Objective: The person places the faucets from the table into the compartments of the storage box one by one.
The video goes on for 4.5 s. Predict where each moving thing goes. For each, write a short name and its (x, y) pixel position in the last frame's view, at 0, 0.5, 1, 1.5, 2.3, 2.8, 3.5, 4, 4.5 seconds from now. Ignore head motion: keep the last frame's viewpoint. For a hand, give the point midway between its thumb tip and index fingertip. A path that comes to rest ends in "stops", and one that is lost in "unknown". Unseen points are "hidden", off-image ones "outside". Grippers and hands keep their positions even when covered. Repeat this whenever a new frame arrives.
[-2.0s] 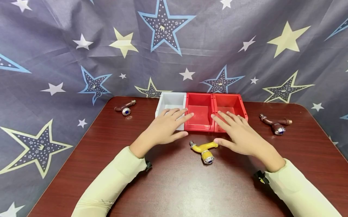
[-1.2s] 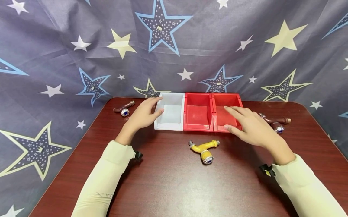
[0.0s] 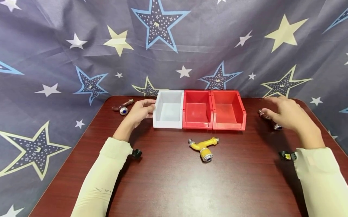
brown faucet: (272, 121) (272, 121) (268, 117) (268, 117) (269, 120) (269, 120) (271, 112) (262, 99) (245, 97)
right hand: (258, 105) (263, 113) (261, 120) (263, 121) (261, 121) (261, 122) (260, 112) (252, 100) (235, 101)

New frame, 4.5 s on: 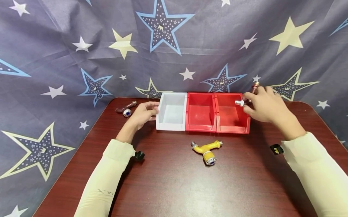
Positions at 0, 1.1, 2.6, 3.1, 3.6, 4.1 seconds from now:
brown faucet: (250, 100) (228, 107) (222, 114) (223, 116) (225, 114) (225, 114)
right hand: (239, 104) (222, 114) (219, 120) (218, 117) (219, 111) (221, 114)

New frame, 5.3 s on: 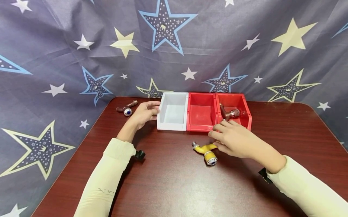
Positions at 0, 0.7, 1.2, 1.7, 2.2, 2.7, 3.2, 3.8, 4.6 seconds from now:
yellow faucet: (207, 152) (198, 148) (199, 149) (201, 150) (200, 148) (199, 149) (200, 148) (200, 148) (198, 145)
right hand: (208, 141) (195, 155) (195, 159) (195, 158) (192, 154) (194, 154) (192, 154) stops

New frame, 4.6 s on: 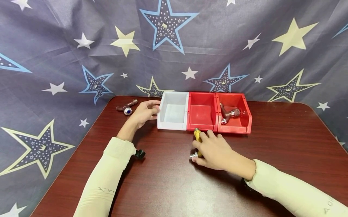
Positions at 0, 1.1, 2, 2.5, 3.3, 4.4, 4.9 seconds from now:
yellow faucet: (198, 145) (199, 113) (196, 109) (196, 111) (195, 112) (197, 113) (200, 114)
right hand: (190, 154) (191, 121) (188, 115) (189, 117) (191, 119) stops

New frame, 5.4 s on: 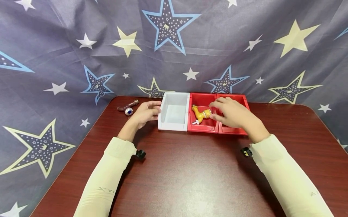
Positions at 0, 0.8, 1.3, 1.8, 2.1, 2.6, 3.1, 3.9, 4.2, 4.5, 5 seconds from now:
left hand: (157, 107) (157, 107) (157, 107) (157, 107) (157, 107) (157, 107) (157, 107) (157, 107) (156, 107) (148, 102) (136, 103)
right hand: (205, 112) (231, 101) (246, 98) (257, 102) (258, 106) (249, 109) (243, 108) stops

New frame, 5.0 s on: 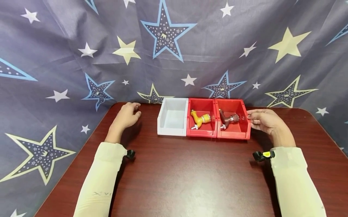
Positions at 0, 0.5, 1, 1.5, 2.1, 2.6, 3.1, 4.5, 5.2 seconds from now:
brown faucet with chrome knob: (127, 114) (127, 114) (130, 115) (132, 115) (133, 116) (133, 117) (133, 119) (139, 124) (140, 123)
left hand: (136, 108) (128, 114) (129, 115) (129, 117) (130, 117) (131, 118) (131, 121) (137, 123) (138, 121)

